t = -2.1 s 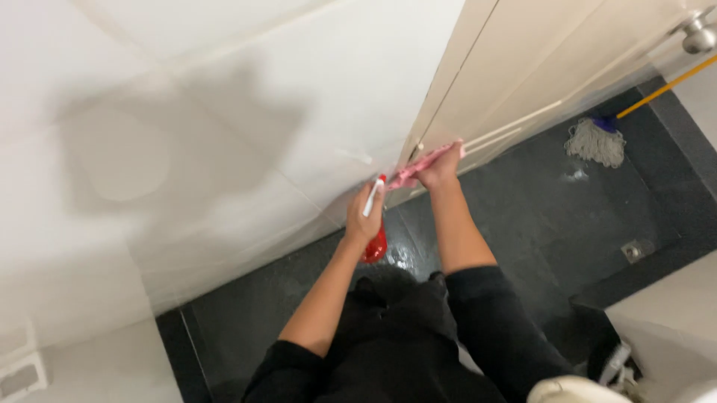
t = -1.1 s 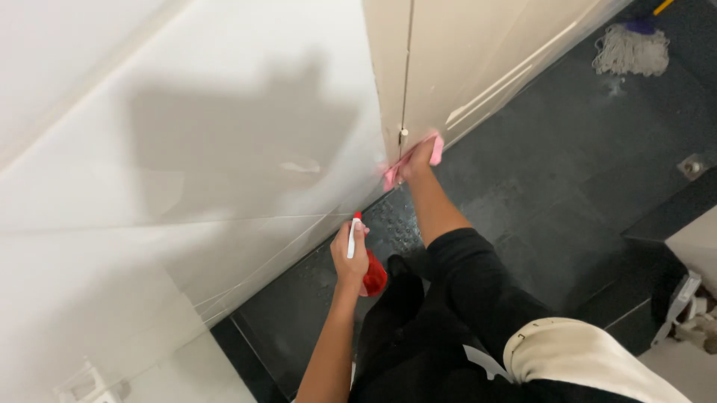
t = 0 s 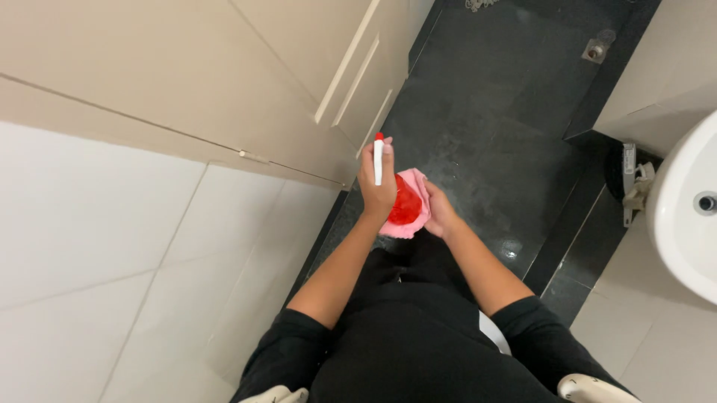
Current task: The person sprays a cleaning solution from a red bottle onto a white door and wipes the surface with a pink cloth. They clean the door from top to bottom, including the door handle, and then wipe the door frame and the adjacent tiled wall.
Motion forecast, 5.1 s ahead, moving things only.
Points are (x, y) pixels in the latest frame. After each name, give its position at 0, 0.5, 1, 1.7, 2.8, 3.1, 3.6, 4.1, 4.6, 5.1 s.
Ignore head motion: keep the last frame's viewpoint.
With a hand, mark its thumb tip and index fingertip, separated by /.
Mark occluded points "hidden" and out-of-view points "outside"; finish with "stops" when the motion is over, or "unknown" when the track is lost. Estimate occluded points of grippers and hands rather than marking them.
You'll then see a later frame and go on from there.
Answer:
red spray bottle with white trigger head: (402, 199) (436, 144) (373, 142) (359, 147) (339, 139) (333, 151) (332, 157) (336, 145) (356, 94) (347, 81)
pink cloth: (414, 213) (440, 138) (441, 114) (342, 22) (339, 91) (389, 119) (423, 187) (407, 55) (366, 1) outside
left hand: (388, 146)/(384, 137) (423, 112)/(415, 84) (359, 95)/(352, 93) (355, 113)/(342, 100) (343, 136)/(339, 114) (337, 134)/(335, 113) (329, 117)/(327, 111) (333, 108)/(330, 104) (345, 89)/(341, 69) (339, 82)/(330, 64)
right hand: (419, 176)/(398, 176) (443, 127)/(435, 120) (452, 94)/(441, 89) (325, 48)/(322, 38) (346, 69)/(333, 78) (409, 102)/(388, 101) (443, 172)/(422, 172) (430, 58)/(402, 44) (353, 8)/(353, 14) outside

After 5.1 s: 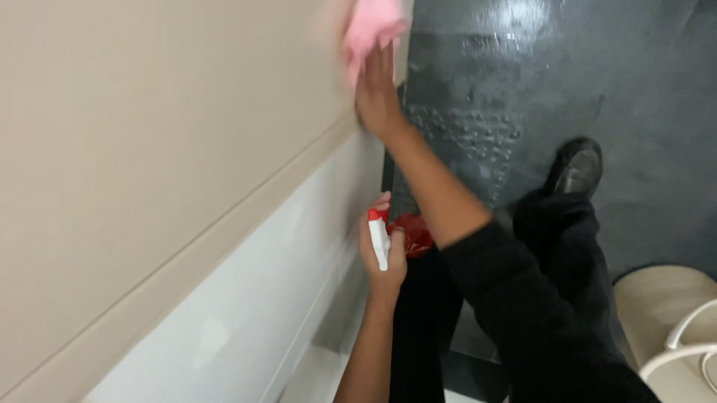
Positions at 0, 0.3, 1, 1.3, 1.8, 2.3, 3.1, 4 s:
red spray bottle with white trigger head: (408, 235) (404, 231) (435, 243) (454, 266) (455, 228) (451, 253) (468, 236) (483, 242)
pink cloth: (374, 27) (359, 40) (427, 145) (551, 278) (557, 150) outside (555, 14) (470, 103)
left hand: (397, 233)/(386, 208) (397, 232)/(385, 206) (421, 235)/(416, 208) (448, 219)/(445, 204) (453, 175)/(441, 185) (451, 220)/(437, 210) (451, 221)/(441, 199) (473, 218)/(464, 192)
right hand: (361, 69)/(372, 38) (341, 44)/(336, 35) (482, 128)/(431, 121) (568, 262)/(536, 230) (574, 171)/(538, 136) (537, 8)/outside (495, 50)/(525, 30) (488, 106)/(466, 98)

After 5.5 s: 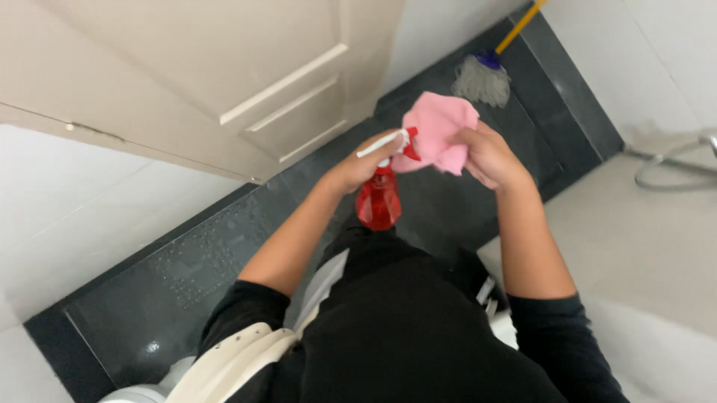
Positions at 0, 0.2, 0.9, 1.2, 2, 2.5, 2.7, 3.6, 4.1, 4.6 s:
red spray bottle with white trigger head: (379, 195) (410, 178) (531, 75) (540, 104) (450, 120) (289, 101) (267, 96) (243, 63) (252, 67) (229, 62)
pink cloth: (438, 131) (469, 128) (460, 68) (496, 71) (399, 151) (301, 166) (257, 153) (132, 145) (134, 129) (152, 115)
left hand: (399, 142)/(412, 144) (425, 120)/(441, 123) (546, 42)/(502, 38) (507, 84)/(485, 65) (392, 143)/(373, 130) (293, 181)/(290, 184) (254, 162)/(248, 161) (99, 116)/(101, 111) (129, 104)/(128, 119) (148, 107)/(148, 109)
right hand: (453, 136)/(443, 120) (484, 128)/(472, 109) (498, 97)/(489, 36) (542, 111)/(502, 54) (432, 127)/(394, 132) (251, 109)/(240, 105) (235, 103)/(219, 98) (216, 58)/(186, 48) (225, 59)/(201, 55) (200, 56)/(173, 48)

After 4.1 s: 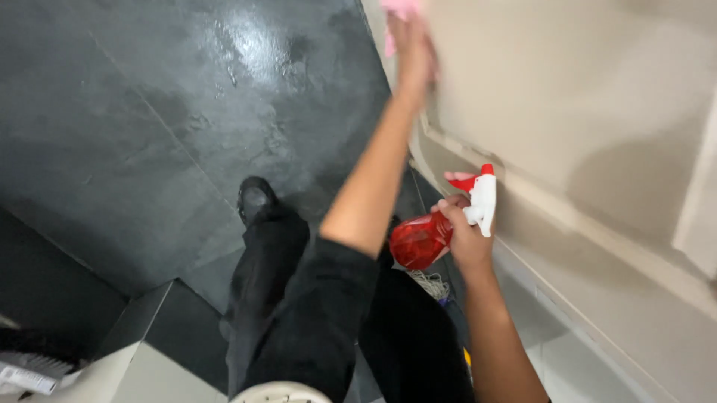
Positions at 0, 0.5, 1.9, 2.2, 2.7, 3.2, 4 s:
red spray bottle with white trigger head: (428, 236) (445, 219) (479, 230) (447, 225) (456, 234) (443, 239) (447, 210)
pink cloth: (400, 13) (411, 54) (590, 25) (381, 37) (414, 153) (412, 168) (501, 22)
left hand: (432, 28)/(415, 11) (423, 57)/(419, 51) (567, 122)/(586, 74) (408, 50)/(401, 34) (400, 152)/(403, 138) (415, 179)/(416, 147) (493, 49)/(479, 4)
right hand: (448, 208)/(461, 178) (464, 188)/(484, 157) (493, 220)/(521, 189) (471, 215)/(492, 184) (484, 197)/(495, 179) (460, 194)/(467, 188) (436, 190)/(434, 177)

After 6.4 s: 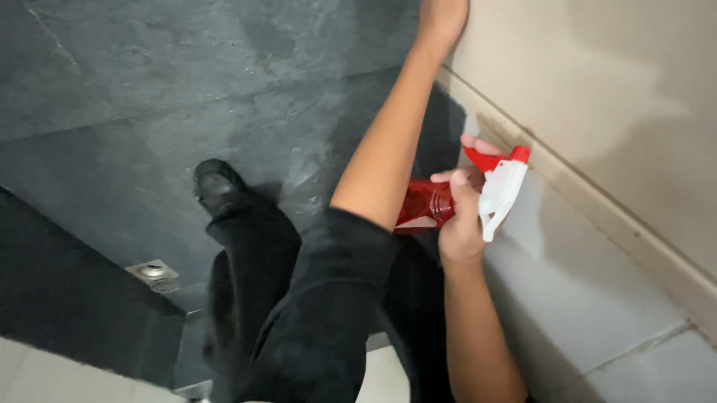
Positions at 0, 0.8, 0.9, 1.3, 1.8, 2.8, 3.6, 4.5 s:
red spray bottle with white trigger head: (431, 203) (429, 226) (439, 218) (446, 243) (334, 364) outside outside outside
pink cloth: hidden (453, 42) (467, 56) (402, 184) (333, 298) (633, 334) (529, 243) (301, 148)
cream panelled door with metal knob: (605, 90) (605, 90) (605, 90) (605, 90) (605, 90) (605, 90) (586, 254) (370, 186)
right hand: (462, 177)/(487, 145) (464, 190)/(480, 157) (469, 191)/(485, 156) (468, 222)/(483, 191) (336, 341)/(340, 292) outside (573, 398)/(596, 348) outside

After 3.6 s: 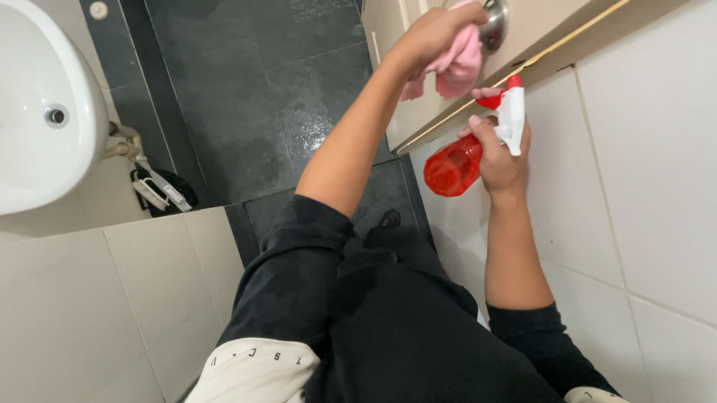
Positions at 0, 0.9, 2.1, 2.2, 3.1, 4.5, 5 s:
red spray bottle with white trigger head: (460, 162) (396, 164) (393, 117) (394, 113) (393, 115) outside (429, 25)
pink cloth: (455, 62) (319, 15) hidden hidden outside outside outside
cream panelled door with metal knob: (470, 39) (357, 39) hidden hidden outside hidden hidden
left hand: (479, 15)/(473, 39) outside unknown
right hand: (477, 122)/(486, 92) (392, 117)/(388, 90) (402, 14)/(413, 7) (406, 18)/(416, 8) (412, 24)/(409, 7) unknown

